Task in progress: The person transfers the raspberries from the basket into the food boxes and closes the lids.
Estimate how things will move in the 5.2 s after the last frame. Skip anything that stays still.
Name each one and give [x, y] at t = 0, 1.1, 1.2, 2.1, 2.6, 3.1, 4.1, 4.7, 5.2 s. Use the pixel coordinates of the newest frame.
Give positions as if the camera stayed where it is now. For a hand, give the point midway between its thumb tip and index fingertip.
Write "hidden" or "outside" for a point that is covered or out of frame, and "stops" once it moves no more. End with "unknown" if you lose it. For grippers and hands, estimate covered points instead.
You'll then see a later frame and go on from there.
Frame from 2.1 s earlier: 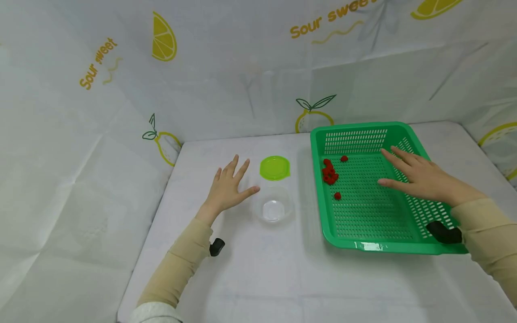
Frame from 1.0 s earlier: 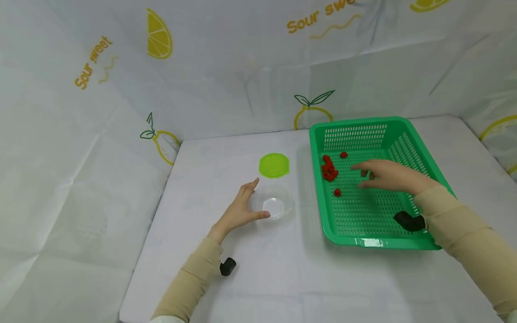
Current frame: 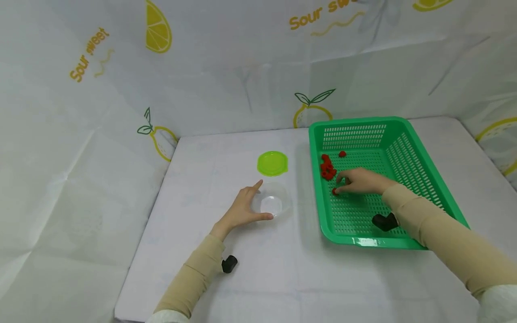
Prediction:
red raspberry: [335, 191] [335, 189] [335, 188] [336, 176] [319, 171] [292, 174] [263, 194] [263, 200] [264, 205]
right hand: [343, 190] [342, 191] [342, 190] [344, 178] [328, 175] [300, 176] [270, 196] [270, 202] [269, 202]

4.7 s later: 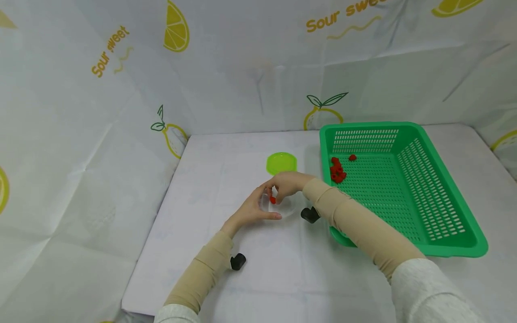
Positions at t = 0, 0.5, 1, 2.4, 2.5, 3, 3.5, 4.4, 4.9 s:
right hand: [280, 202] [279, 202] [278, 202] [314, 171] [319, 169] [336, 163] [346, 167] stops

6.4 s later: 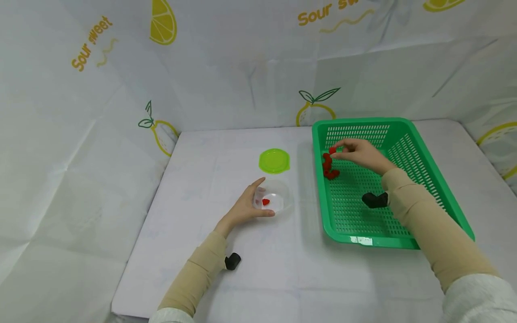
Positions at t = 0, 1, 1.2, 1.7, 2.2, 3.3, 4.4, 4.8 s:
red raspberry: [332, 151] [294, 158] [285, 162] [273, 169] [267, 181] [272, 192] [265, 196] [265, 196]
right hand: [339, 152] [301, 160] [292, 165] [280, 172] [273, 183] [279, 194] [276, 188] [280, 176]

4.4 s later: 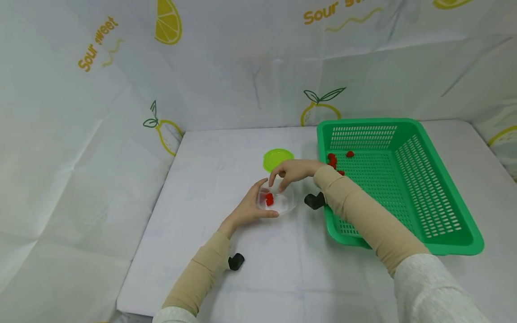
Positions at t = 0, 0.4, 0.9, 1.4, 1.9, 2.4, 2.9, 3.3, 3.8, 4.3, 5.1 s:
right hand: [280, 189] [284, 177] [323, 157] [343, 159] [352, 166] [348, 171] [347, 173] [346, 175] [347, 175] [350, 174] [346, 169]

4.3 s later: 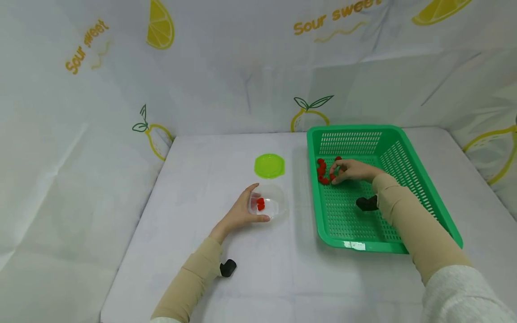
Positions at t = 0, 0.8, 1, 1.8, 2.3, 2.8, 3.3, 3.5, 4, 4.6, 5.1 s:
red raspberry: [332, 178] [328, 172] [326, 170] [313, 170] [292, 170] [275, 171] [268, 179] [267, 182] [268, 192] [270, 195] [275, 200]
right hand: [338, 178] [334, 173] [333, 171] [320, 171] [298, 172] [280, 172] [273, 180] [272, 183] [273, 193] [275, 197] [276, 196]

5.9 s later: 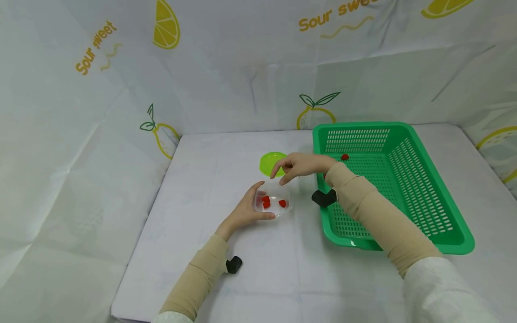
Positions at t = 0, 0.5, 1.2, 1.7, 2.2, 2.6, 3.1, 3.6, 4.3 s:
red raspberry: [332, 179] [332, 179] [332, 179] [332, 179] [332, 179] [332, 179] [334, 180] [336, 174] [333, 161]
right hand: [282, 181] [311, 158] [338, 164] [341, 175] [341, 180] [340, 181] [340, 181] [343, 176] [341, 162]

